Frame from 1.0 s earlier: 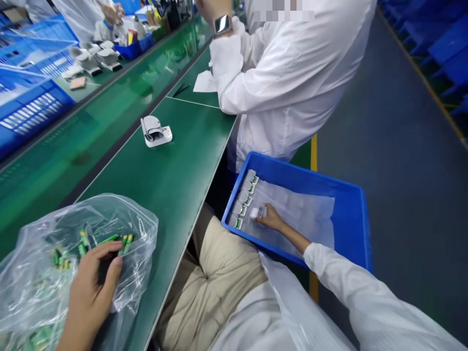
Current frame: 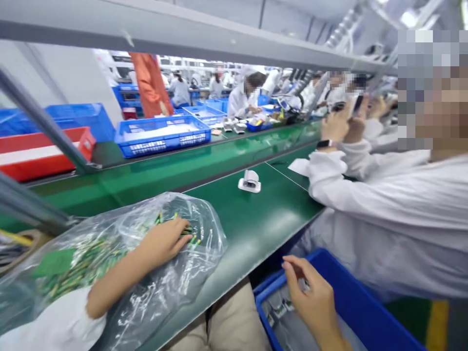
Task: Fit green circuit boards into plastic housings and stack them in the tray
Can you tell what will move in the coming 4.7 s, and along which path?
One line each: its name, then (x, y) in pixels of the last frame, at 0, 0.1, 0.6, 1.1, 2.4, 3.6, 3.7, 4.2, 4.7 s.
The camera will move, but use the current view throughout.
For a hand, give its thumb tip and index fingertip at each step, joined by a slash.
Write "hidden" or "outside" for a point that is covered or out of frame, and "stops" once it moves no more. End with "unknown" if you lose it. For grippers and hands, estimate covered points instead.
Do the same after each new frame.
white housing with grey cuff: (249, 181) (249, 181) (244, 185) (204, 178) (176, 204) (162, 212) stops
left hand: (188, 236)/(187, 234) (189, 241)/(186, 237) (190, 247)/(189, 250) (184, 225)/(186, 223) (167, 213)/(170, 199) (141, 203)/(160, 196) (140, 203)/(160, 195) stops
right hand: (284, 267)/(281, 262) (269, 236)/(268, 232) (232, 192)/(246, 178) (201, 177)/(201, 181) (178, 202)/(179, 206) (161, 220)/(164, 220) (160, 221)/(163, 221) (158, 226)/(162, 221) (163, 230)/(153, 234)

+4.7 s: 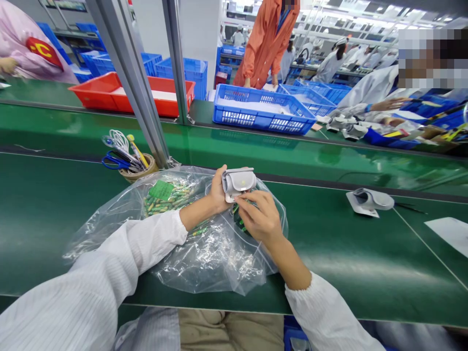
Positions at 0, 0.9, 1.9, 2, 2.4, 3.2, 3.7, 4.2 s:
white housing with grey cuff: (238, 183) (237, 181) (247, 180) (253, 182) (252, 183) (234, 182) (238, 184) (238, 185)
green and gold battery: hidden hidden hidden hidden hidden (257, 189) (240, 197) (239, 196)
left hand: (227, 164)/(248, 166) (225, 163)/(243, 165) (237, 154)/(243, 162) (251, 156)/(245, 162) (248, 162)/(249, 166) (226, 167)/(236, 166) (231, 164)/(237, 169) (230, 167)/(237, 170)
right hand: (243, 203)/(233, 201) (243, 201)/(237, 189) (245, 193)/(241, 193) (245, 193)/(243, 193) (247, 189)/(249, 199) (256, 188)/(258, 186) (247, 192)/(245, 195) (245, 192)/(245, 195)

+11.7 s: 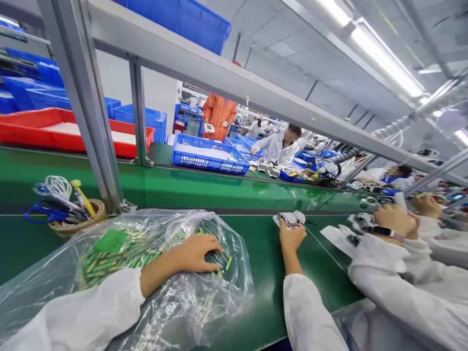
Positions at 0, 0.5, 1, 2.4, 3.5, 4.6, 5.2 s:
white housing with grey cuff: (286, 221) (273, 215) (211, 230) (207, 225) (200, 229) stops
green and gold battery: hidden hidden hidden (212, 238) (200, 238) (207, 236) (198, 241)
left hand: (217, 271)/(221, 257) (214, 287)/(212, 277) (215, 274)/(210, 267) (197, 206)/(203, 211) (190, 210)/(202, 214) (189, 210)/(204, 211) unknown
right hand: (281, 220)/(294, 223) (277, 219)/(278, 226) (216, 228)/(224, 239) (214, 236)/(208, 241) (206, 237)/(206, 240) (208, 237)/(211, 235) (203, 241)/(204, 249)

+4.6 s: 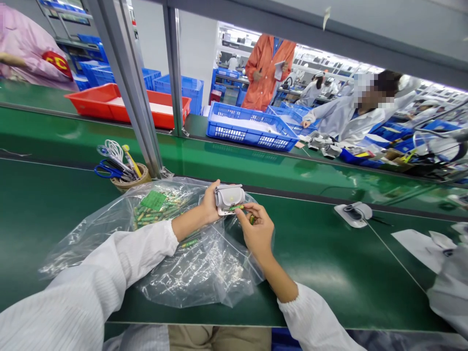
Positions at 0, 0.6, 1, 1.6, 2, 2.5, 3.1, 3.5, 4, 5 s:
white housing with grey cuff: (230, 199) (229, 199) (229, 199) (229, 198) (230, 199) (231, 198) (233, 197) (229, 193) (408, 328) outside
green and gold battery: (236, 208) (227, 211) (227, 208) (228, 208) (228, 209) (226, 208) hidden hidden hidden hidden
green and gold battery: (252, 219) hidden hidden (255, 211) (245, 214) (231, 213) hidden hidden hidden hidden
right hand: (237, 209)/(241, 208) (233, 211)/(233, 219) (246, 215)/(236, 208) (246, 208)/(257, 205) (239, 211)/(244, 212) (232, 214)/(226, 210) (227, 208)/(241, 201) (239, 191)/(240, 195) outside/(385, 314) outside

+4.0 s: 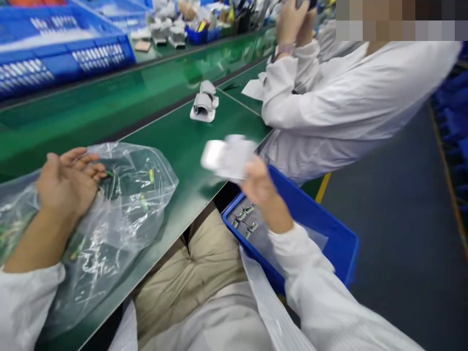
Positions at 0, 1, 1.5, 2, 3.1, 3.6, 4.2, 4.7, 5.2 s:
white housing with grey cuff: (229, 158) (260, 220) (260, 218) (240, 228) hidden hidden hidden hidden hidden
white housing with grey cuff: (203, 108) (203, 108) (203, 108) (203, 108) (203, 108) (203, 108) (151, 92) (80, 140) (83, 154)
green and gold battery: hidden hidden hidden hidden hidden hidden hidden (138, 163) (143, 175)
left hand: (49, 150)/(85, 156) (83, 161)/(94, 165) (83, 165)/(94, 164) (94, 169)/(100, 171) (92, 175)/(96, 176) (189, 126)/(184, 110) (146, 87)/(142, 88) (74, 130)/(82, 126) (65, 136)/(68, 130)
right hand: (237, 164)/(230, 159) (260, 213)/(262, 215) (256, 212)/(258, 215) (242, 172)/(244, 170) (111, 185)/(111, 189) unknown

